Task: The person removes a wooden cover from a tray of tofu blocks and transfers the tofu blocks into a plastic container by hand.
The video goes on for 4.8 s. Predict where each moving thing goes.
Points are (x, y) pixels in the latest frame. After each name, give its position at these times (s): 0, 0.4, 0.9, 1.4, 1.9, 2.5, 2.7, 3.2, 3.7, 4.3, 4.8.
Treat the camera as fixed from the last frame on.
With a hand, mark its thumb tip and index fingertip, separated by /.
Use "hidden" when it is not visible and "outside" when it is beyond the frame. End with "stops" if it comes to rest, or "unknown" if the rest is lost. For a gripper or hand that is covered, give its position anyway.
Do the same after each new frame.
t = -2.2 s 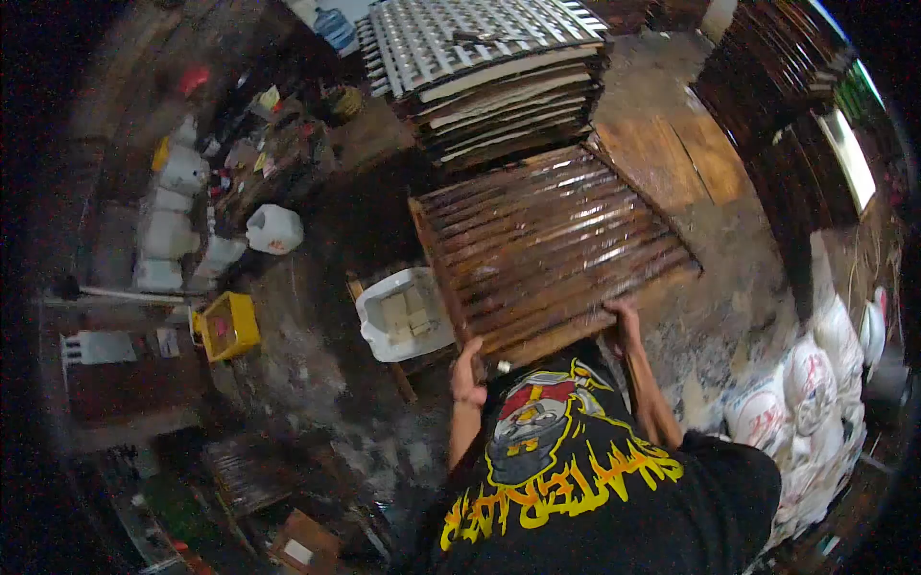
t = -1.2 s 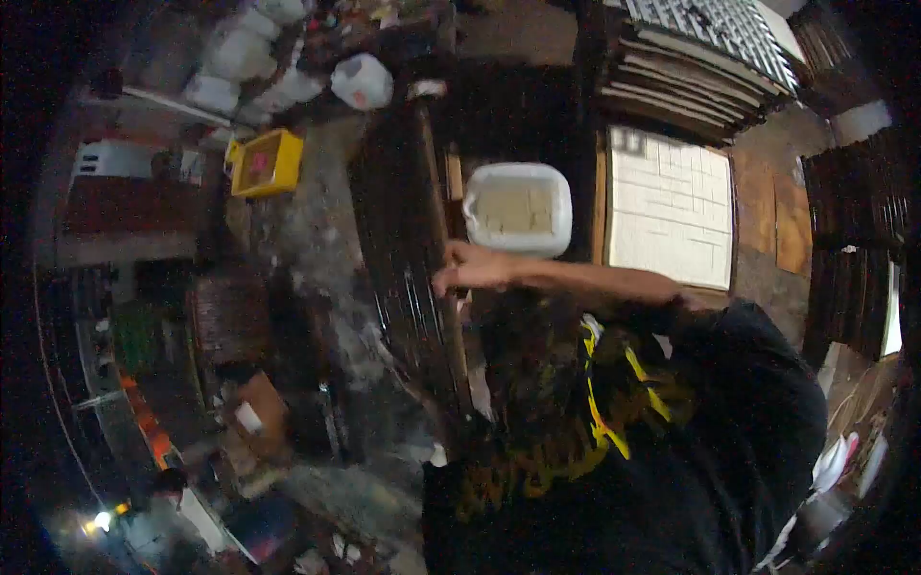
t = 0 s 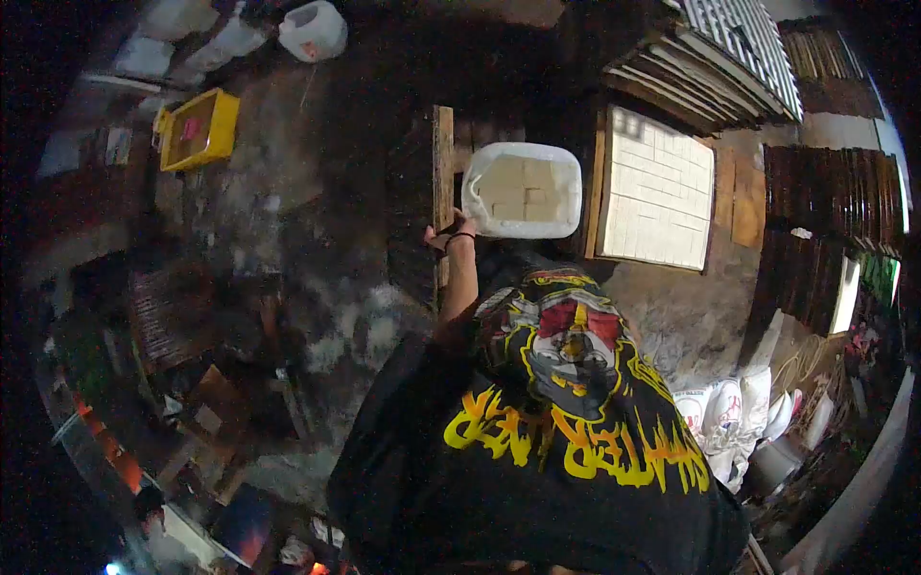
slatted wooden cover: (420, 208) (421, 197) (427, 203) (436, 212) (429, 169) stops
white tofu block: (694, 259) (694, 259) (694, 259) (694, 259) (694, 259) (694, 259) (689, 246) (675, 251) (698, 255) (531, 156) (542, 169)
left hand: (421, 232)/(430, 223) (433, 215)/(444, 207) (437, 181)/(449, 173) (456, 248)/(464, 246) (464, 297)/(466, 298) (533, 323)/(528, 328) (533, 324)/(528, 330) (537, 319)/(534, 324) (497, 250)/(492, 250) (463, 198)/(458, 208) (475, 190)/(469, 195)
right hand: (617, 319)/(615, 312) (630, 316)/(629, 308) (614, 341)/(616, 329) (611, 333)/(613, 320) (671, 293)/(670, 291) (696, 240)/(702, 249) (694, 244)/(697, 247) (676, 250)/(674, 250) (691, 250)/(686, 245) (525, 169)/(527, 159) (527, 147)/(524, 146)

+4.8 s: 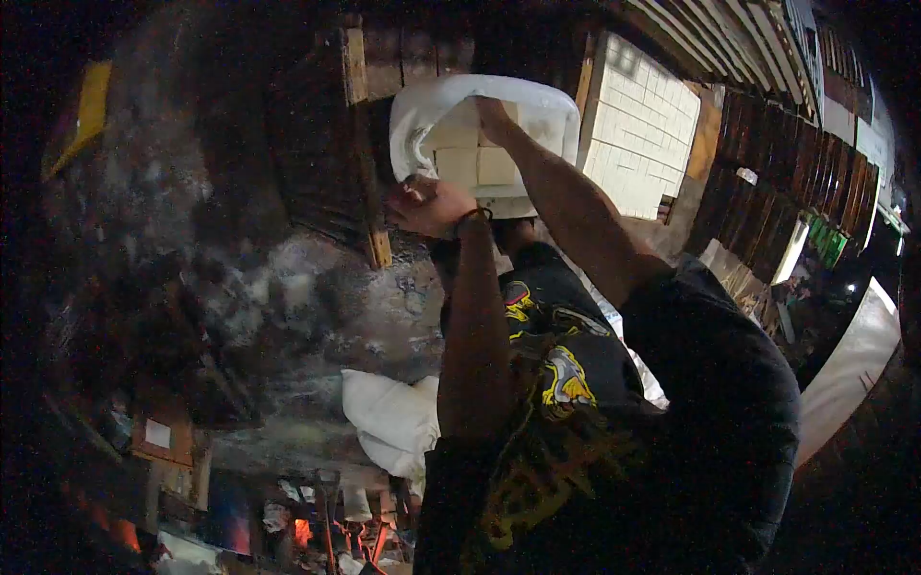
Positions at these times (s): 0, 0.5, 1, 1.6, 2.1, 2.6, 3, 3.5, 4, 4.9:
white tofu block: (649, 208) (649, 208) (649, 208) (649, 208) (653, 203) (664, 208) (549, 144) (429, 160) (425, 171) hidden
left hand: (406, 187)/(398, 190) (405, 173)/(393, 182) (407, 174)/(387, 186) (402, 168)/(391, 186) (396, 169)/(386, 189) (405, 167)/(386, 181) (397, 177)/(386, 187) (392, 189)/(391, 187) (386, 189)/(389, 189) (399, 166)/(387, 180)
right hand: (465, 100)/(460, 98) (455, 125)/(462, 116) (652, 207)/(651, 205) (650, 196)/(650, 198) (658, 203)/(649, 193) (668, 206)/(659, 204) (549, 152)/(539, 142) (437, 188)/(421, 175) (428, 184)/(448, 155) (643, 200)/(637, 202)

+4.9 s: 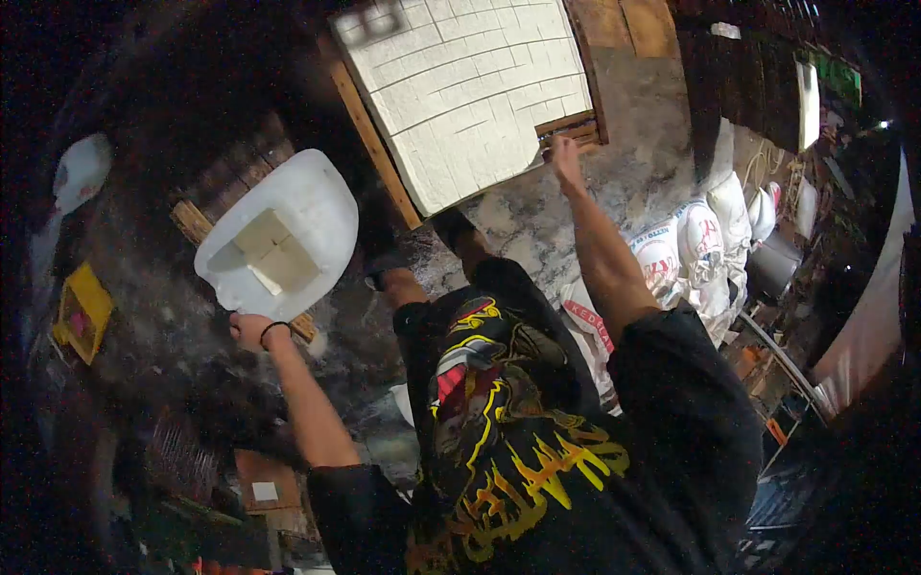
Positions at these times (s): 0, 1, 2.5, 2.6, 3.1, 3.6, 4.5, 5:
white tofu block: (521, 145) (544, 162) (309, 255) (313, 247) hidden hidden hidden hidden
white tofu block: (489, 164) (489, 164) (489, 164) (489, 164) (489, 164) (489, 164) (474, 200) (267, 244)
right hand: (552, 135)/(552, 139) (540, 160)/(536, 158) (301, 268)/(312, 235) (308, 261)/(321, 239) (402, 172)/(399, 165) (497, 154)/(510, 145) (464, 210)/(455, 201) (267, 261)/(270, 238)

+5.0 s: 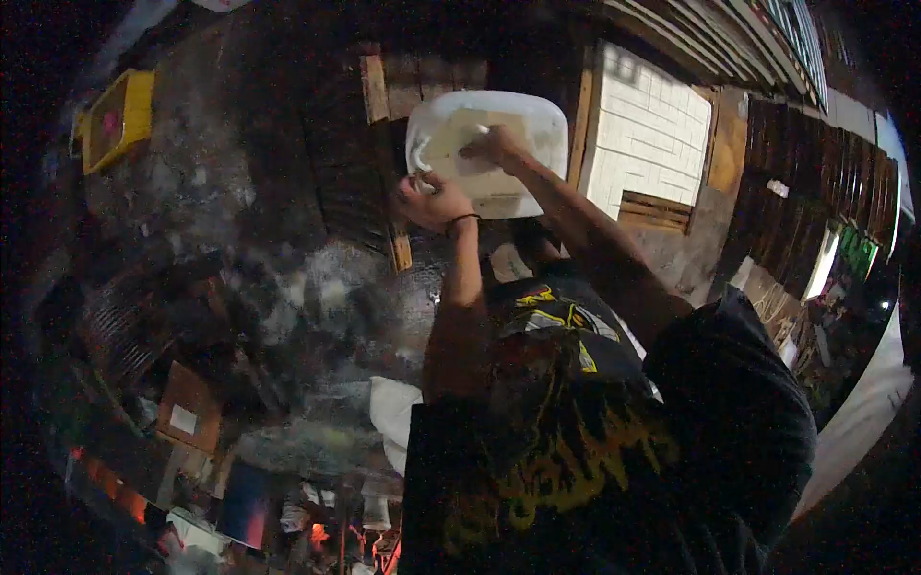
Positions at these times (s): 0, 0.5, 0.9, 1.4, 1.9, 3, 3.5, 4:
white tofu block: (475, 141) (507, 140) (505, 136) (506, 138) (506, 138) hidden hidden hidden
white tofu block: (607, 198) (607, 198) (607, 198) (607, 198) (607, 198) (609, 204) (606, 205) (611, 170)
right hand: (466, 152)/(472, 140) (498, 130)/(510, 118) (505, 116)/(514, 119) (487, 129)/(489, 128) (632, 196)/(624, 199) (613, 201)/(603, 196) (606, 211)/(601, 203) (607, 184)/(597, 165)

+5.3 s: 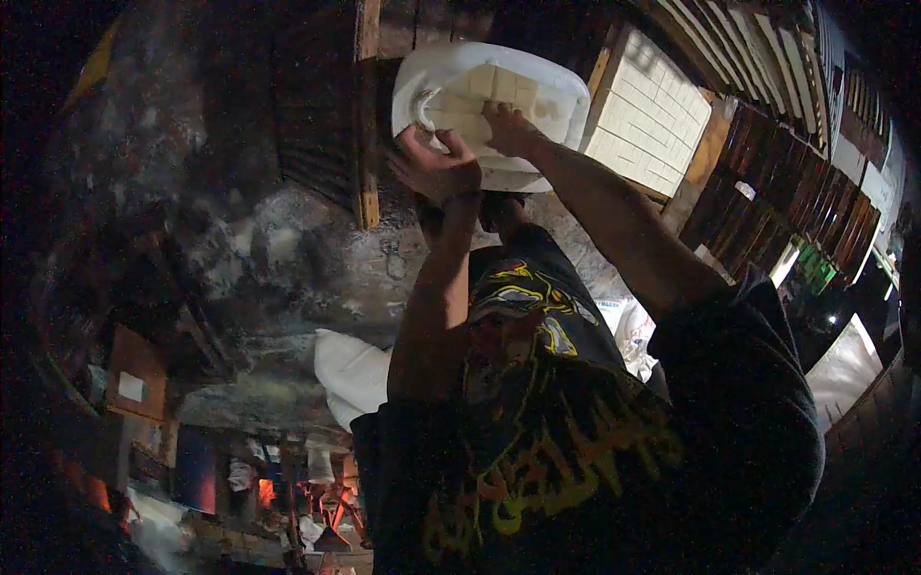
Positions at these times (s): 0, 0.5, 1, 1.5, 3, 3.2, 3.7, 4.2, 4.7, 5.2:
white tofu block: (507, 98) (535, 107) hidden hidden hidden hidden hidden hidden hidden hidden
narrow white tofu piece: (570, 179) (570, 179) (575, 170) (603, 176) (497, 121) hidden hidden hidden hidden hidden
white tofu block: (663, 184) (663, 184) (663, 184) (663, 184) (663, 184) (663, 184) (663, 184) (670, 183) (678, 195) (590, 107)
left hand: (446, 133)/(419, 126) (431, 129)/(412, 127) (424, 129)/(408, 129) (424, 130)/(407, 130) (432, 128)/(412, 126) (424, 124)/(410, 126) (392, 130)/(385, 131) (403, 116)/(395, 117) (390, 125)/(382, 125) (453, 96)/(437, 94)
right hand: (487, 139)/(483, 108) (595, 119)/(583, 107) (572, 161)/(586, 171) (604, 176)/(603, 176) (502, 133)/(496, 117) (604, 188)/(599, 175) (677, 171)/(678, 175) (671, 179)/(667, 175) (676, 193)/(673, 184) (588, 125)/(590, 95)

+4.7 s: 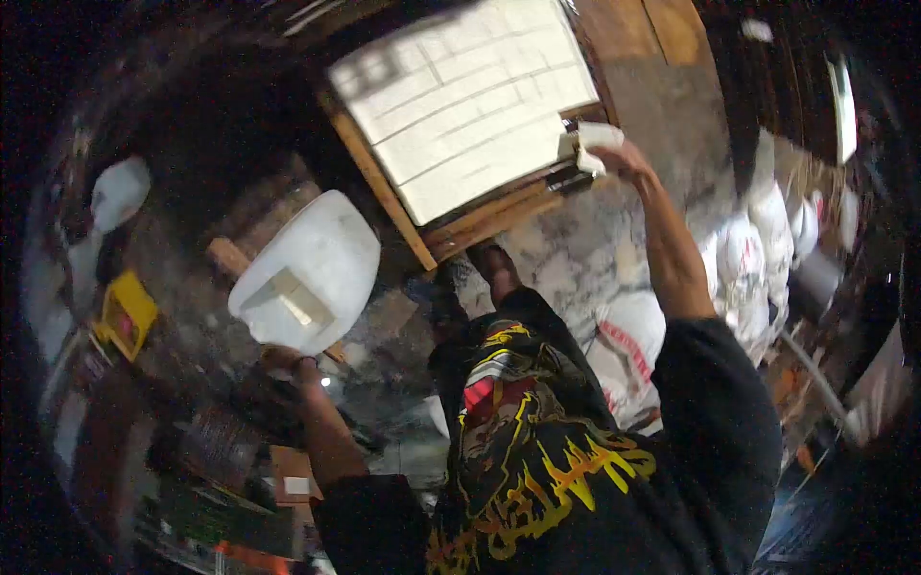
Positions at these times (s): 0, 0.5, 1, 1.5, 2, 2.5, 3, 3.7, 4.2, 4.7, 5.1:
white tofu block: (596, 147) (270, 306) (283, 253) (291, 237) (244, 302) hidden hidden hidden hidden hidden hidden
white tofu block: (543, 135) (543, 135) (543, 135) (543, 135) (543, 135) (543, 135) (566, 137) (470, 206) (297, 274) (313, 262) hidden
left hand: (268, 345)/(266, 346) (270, 313)/(264, 318) (270, 308)/(269, 314) (271, 309)/(266, 316) (266, 316)/(263, 321) (261, 322)/(268, 325) (258, 326)/(261, 323) (264, 318)/(264, 320) (271, 315)/(266, 319) (265, 315)/(258, 322) (263, 315)/(260, 322)
right hand: (589, 149)/(585, 135) (286, 313)/(271, 286) (267, 248)/(271, 240) (273, 234)/(285, 215) (301, 321)/(292, 305) (579, 120)/(585, 120) (568, 127)/(566, 125) (463, 217)/(459, 207) (290, 295)/(291, 277) (319, 278)/(302, 269) (305, 250)/(310, 221)

